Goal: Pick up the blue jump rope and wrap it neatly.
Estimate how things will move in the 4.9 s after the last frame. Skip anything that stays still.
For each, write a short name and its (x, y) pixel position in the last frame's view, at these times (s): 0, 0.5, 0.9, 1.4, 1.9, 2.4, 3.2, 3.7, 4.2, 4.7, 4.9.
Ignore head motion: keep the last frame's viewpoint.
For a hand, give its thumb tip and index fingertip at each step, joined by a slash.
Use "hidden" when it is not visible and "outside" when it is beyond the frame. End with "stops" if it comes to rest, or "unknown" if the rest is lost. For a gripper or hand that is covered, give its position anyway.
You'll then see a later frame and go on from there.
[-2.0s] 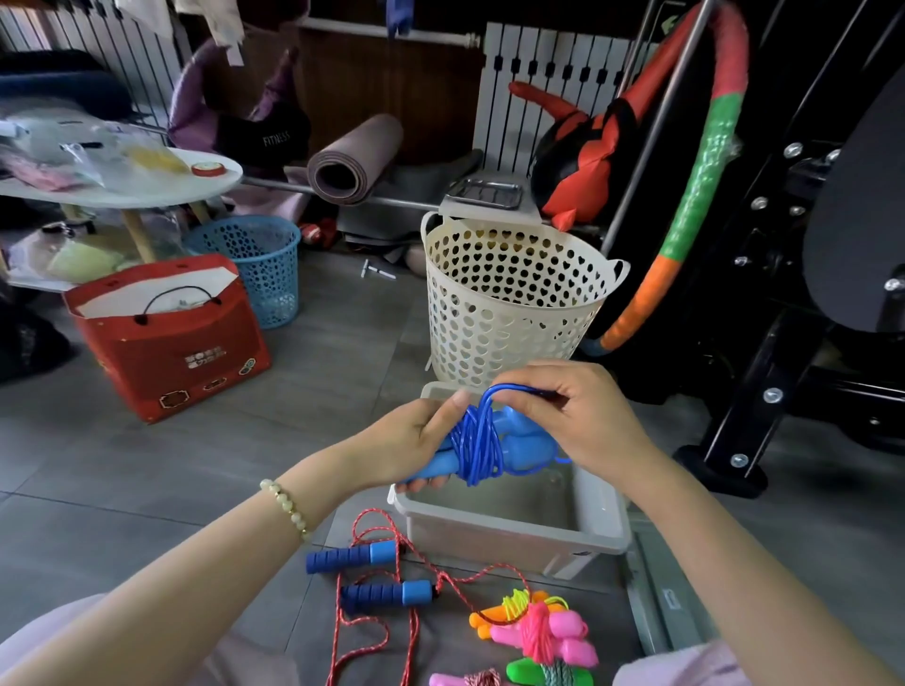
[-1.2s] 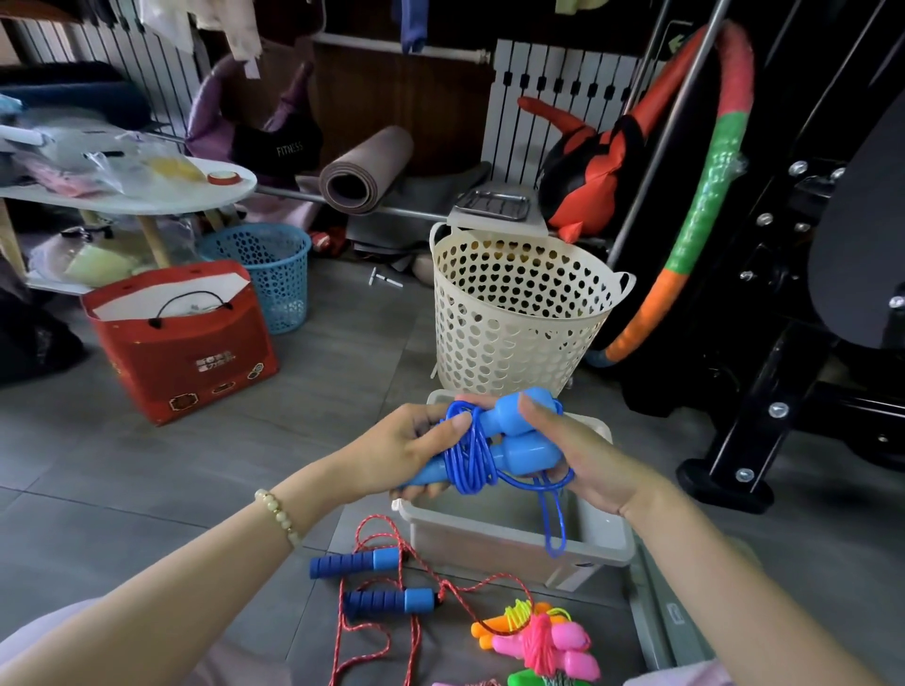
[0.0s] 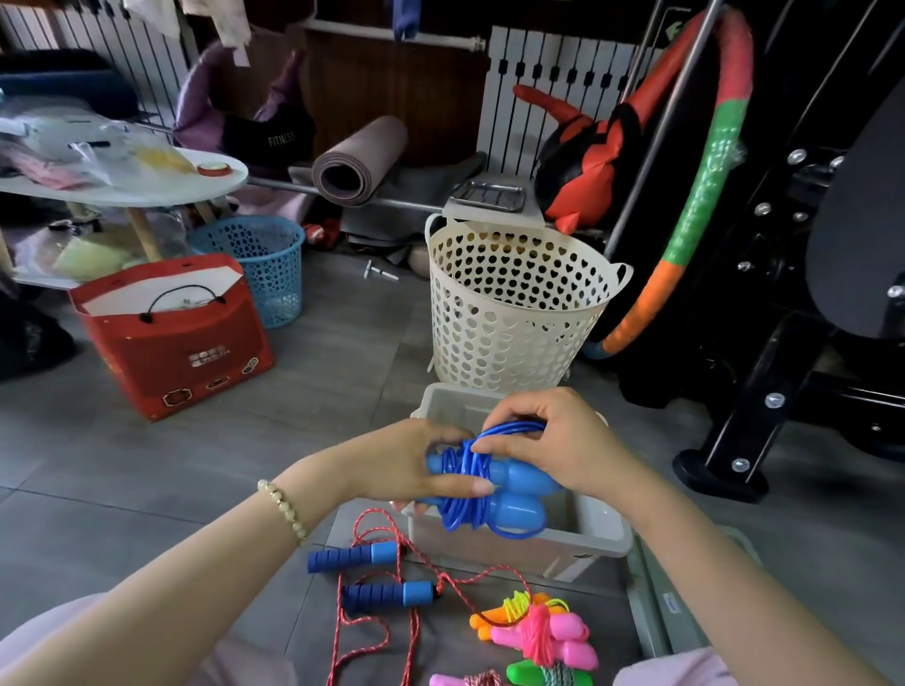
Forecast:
blue jump rope with blue cord: (478, 485) (473, 426) (477, 406) (467, 382) (461, 378) (452, 375) (447, 374) (455, 371) stops
left hand: (498, 486)/(488, 470) (473, 397)/(476, 423) (465, 369)/(484, 435) (448, 354)/(475, 394) (432, 333)/(491, 391) (435, 332)/(483, 388) (435, 338)/(475, 384) (446, 322)/(485, 377) (459, 335)/(493, 387) (455, 336)/(495, 383) (451, 333)/(491, 391)
right hand: (475, 445)/(485, 444) (533, 355)/(460, 372) (495, 379)/(490, 388) (485, 374)/(473, 351) (461, 388)/(462, 352) (464, 386)/(468, 378) (458, 397)/(457, 398) (457, 392)/(460, 366) (461, 384)/(467, 372) (475, 379)/(469, 372) (462, 396)/(453, 389)

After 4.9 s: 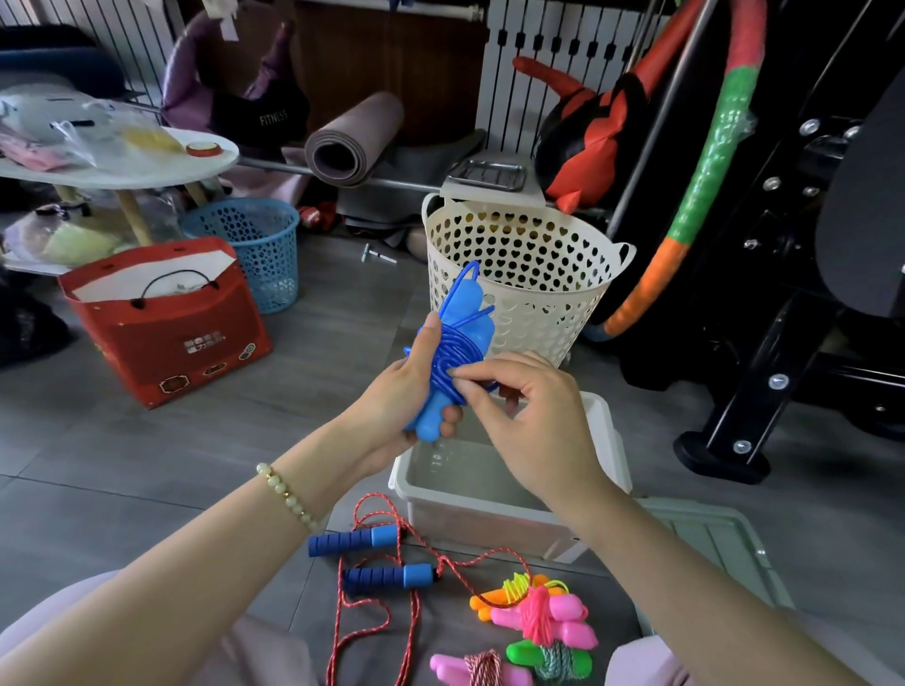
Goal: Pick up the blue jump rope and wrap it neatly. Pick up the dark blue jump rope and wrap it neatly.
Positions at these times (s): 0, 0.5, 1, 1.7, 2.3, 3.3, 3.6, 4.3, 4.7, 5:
blue jump rope with blue cord: (452, 359) (450, 359) (449, 363) (437, 340) (449, 337) (508, 434) (555, 467) (568, 591) (550, 575) (548, 561)
left hand: (445, 314)/(488, 374) (443, 320)/(473, 368) (450, 319)/(470, 378) (425, 302)/(454, 347) (439, 295)/(458, 346) (537, 461)/(502, 424) (533, 457)/(522, 441) (531, 585)/(534, 559) (505, 570)/(504, 562) (499, 549)/(506, 537)
right hand: (458, 379)/(447, 372) (441, 388)/(441, 380) (455, 378)/(473, 363) (473, 353)/(482, 358) (506, 334)/(507, 342) (526, 395)/(521, 407) (588, 438)/(585, 432) (601, 585)/(604, 572) (578, 570)/(584, 560) (573, 568)/(587, 548)

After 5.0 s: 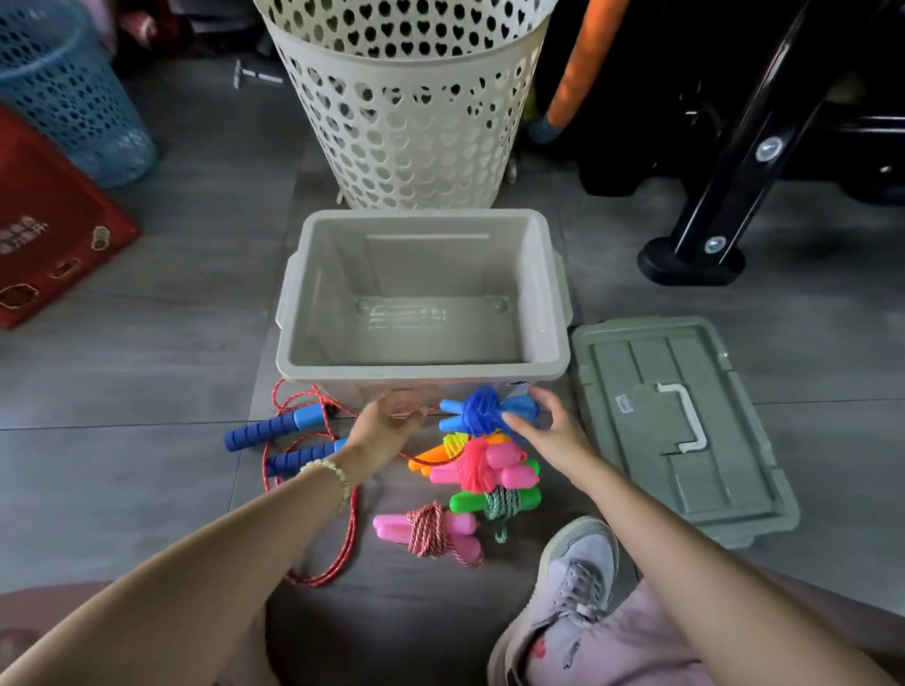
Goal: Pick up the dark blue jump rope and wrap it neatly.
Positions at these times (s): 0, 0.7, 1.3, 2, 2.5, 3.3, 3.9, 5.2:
blue jump rope with blue cord: (484, 412) (509, 417) stops
dark blue jump rope with red cord: (293, 441) (293, 441) (302, 451) (85, 448) outside outside (27, 213) outside
left hand: (419, 414)/(428, 399) (258, 461)/(241, 424) (291, 430)/(290, 426) (124, 451)/(132, 413) (10, 424)/(12, 350) outside/(56, 67) (99, 206)/(151, 147) outside/(90, 165)
right hand: (506, 417)/(525, 392) (364, 454)/(377, 414) (329, 459)/(338, 440) (155, 387)/(151, 357) (57, 47)/(100, 71) outside/(13, 239) outside outside

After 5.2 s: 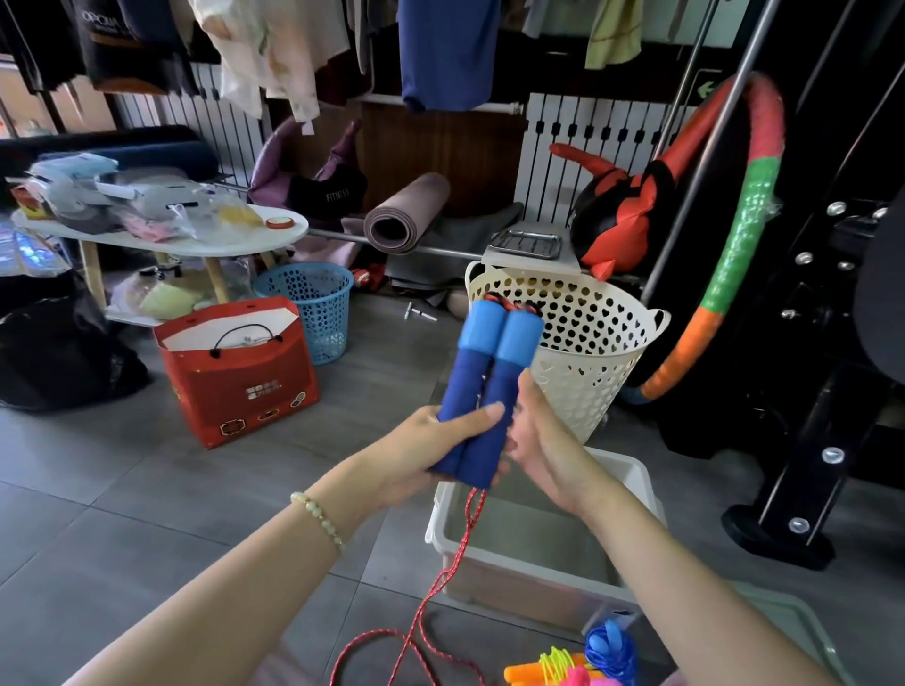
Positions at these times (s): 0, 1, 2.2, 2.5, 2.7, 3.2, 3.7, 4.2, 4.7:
dark blue jump rope with red cord: (485, 393) (391, 381) (494, 579) (499, 524) (483, 489) (472, 415) (456, 399) (433, 392) (345, 308)
left hand: (505, 413)/(509, 426) (415, 379)/(413, 397) (486, 578)/(450, 565) (493, 522)/(456, 535) (473, 474)/(459, 505) (458, 397)/(473, 452) (462, 387)/(468, 413) (434, 370)/(453, 413) (341, 294)/(378, 323)
right hand: (508, 371)/(468, 368) (481, 437)/(500, 445) (447, 528)/(475, 537) (512, 465)/(503, 490) (554, 381)/(449, 439) (455, 462)/(450, 425) (454, 475)/(448, 426) (468, 428)/(464, 416) (469, 375)/(466, 407)

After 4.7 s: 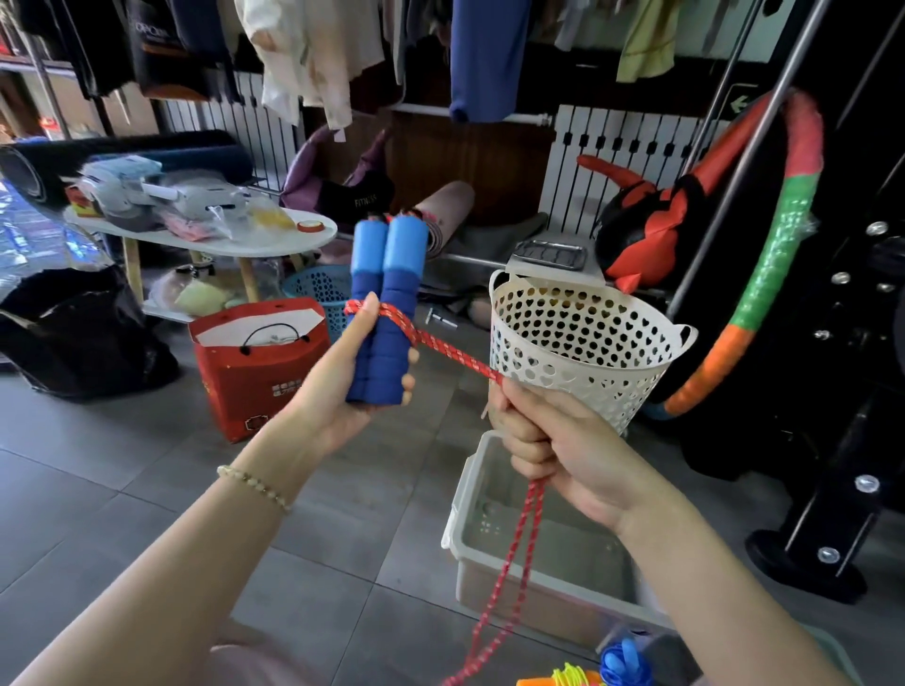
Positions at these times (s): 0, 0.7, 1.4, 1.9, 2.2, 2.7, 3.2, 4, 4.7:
dark blue jump rope with red cord: (385, 311) (437, 428) (463, 536) (476, 569) (476, 567) (453, 422) (427, 417) (466, 502) (465, 483)
left hand: (379, 297)/(413, 327) (456, 419)/(445, 436) (490, 540)/(466, 537) (499, 579)/(458, 550) (481, 562)/(464, 554) (448, 400)/(459, 431) (430, 386)/(424, 399) (492, 503)/(485, 465) (477, 434)/(470, 471)
right hand: (503, 381)/(499, 412) (477, 457)/(490, 465) (461, 524)/(478, 496) (461, 501)/(472, 517) (509, 454)/(466, 506) (539, 388)/(459, 452) (481, 462)/(483, 459) (480, 469)/(493, 476) (549, 423)/(472, 427)

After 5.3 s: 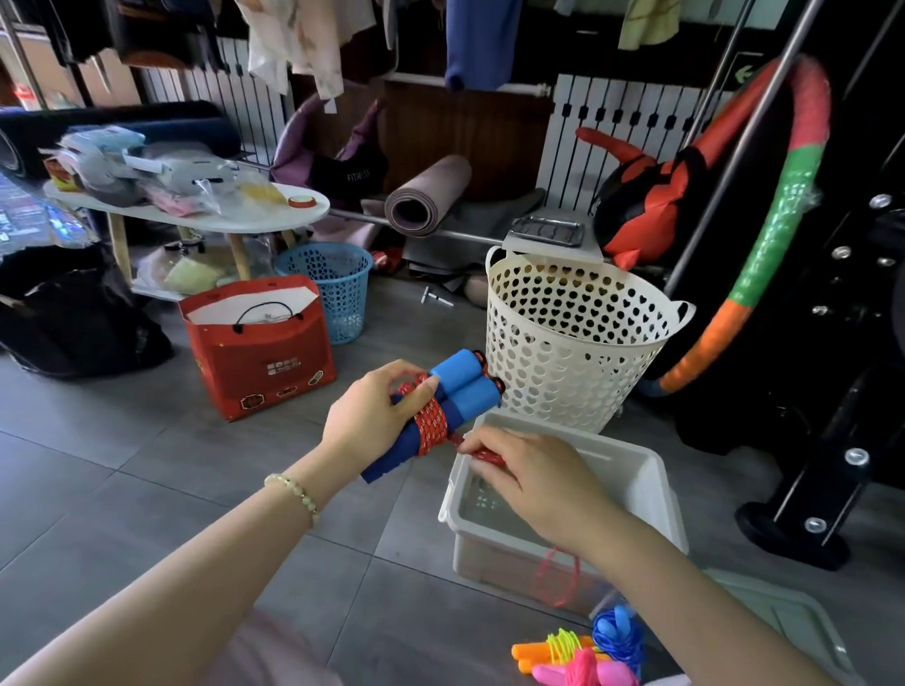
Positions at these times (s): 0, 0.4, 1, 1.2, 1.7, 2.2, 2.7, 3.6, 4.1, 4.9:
dark blue jump rope with red cord: (431, 417) (481, 471) (466, 479) (463, 443) (443, 430) (484, 511) (474, 460) (476, 399) (478, 397) (485, 413)
left hand: (435, 379)/(431, 383) (509, 447)/(492, 440) (487, 438)/(487, 458) (469, 393)/(480, 407) (453, 393)/(449, 383) (522, 520)/(491, 493) (489, 403)/(499, 426) (491, 363)/(514, 386) (488, 347)/(508, 388) (492, 370)/(513, 389)
right hand: (467, 448)/(454, 436) (494, 436)/(506, 429) (531, 398)/(462, 420) (547, 392)/(465, 406) (469, 459)/(452, 451) (483, 481)/(501, 465) (566, 371)/(472, 402) (503, 385)/(494, 362) (503, 390)/(500, 384) (523, 361)/(501, 380)

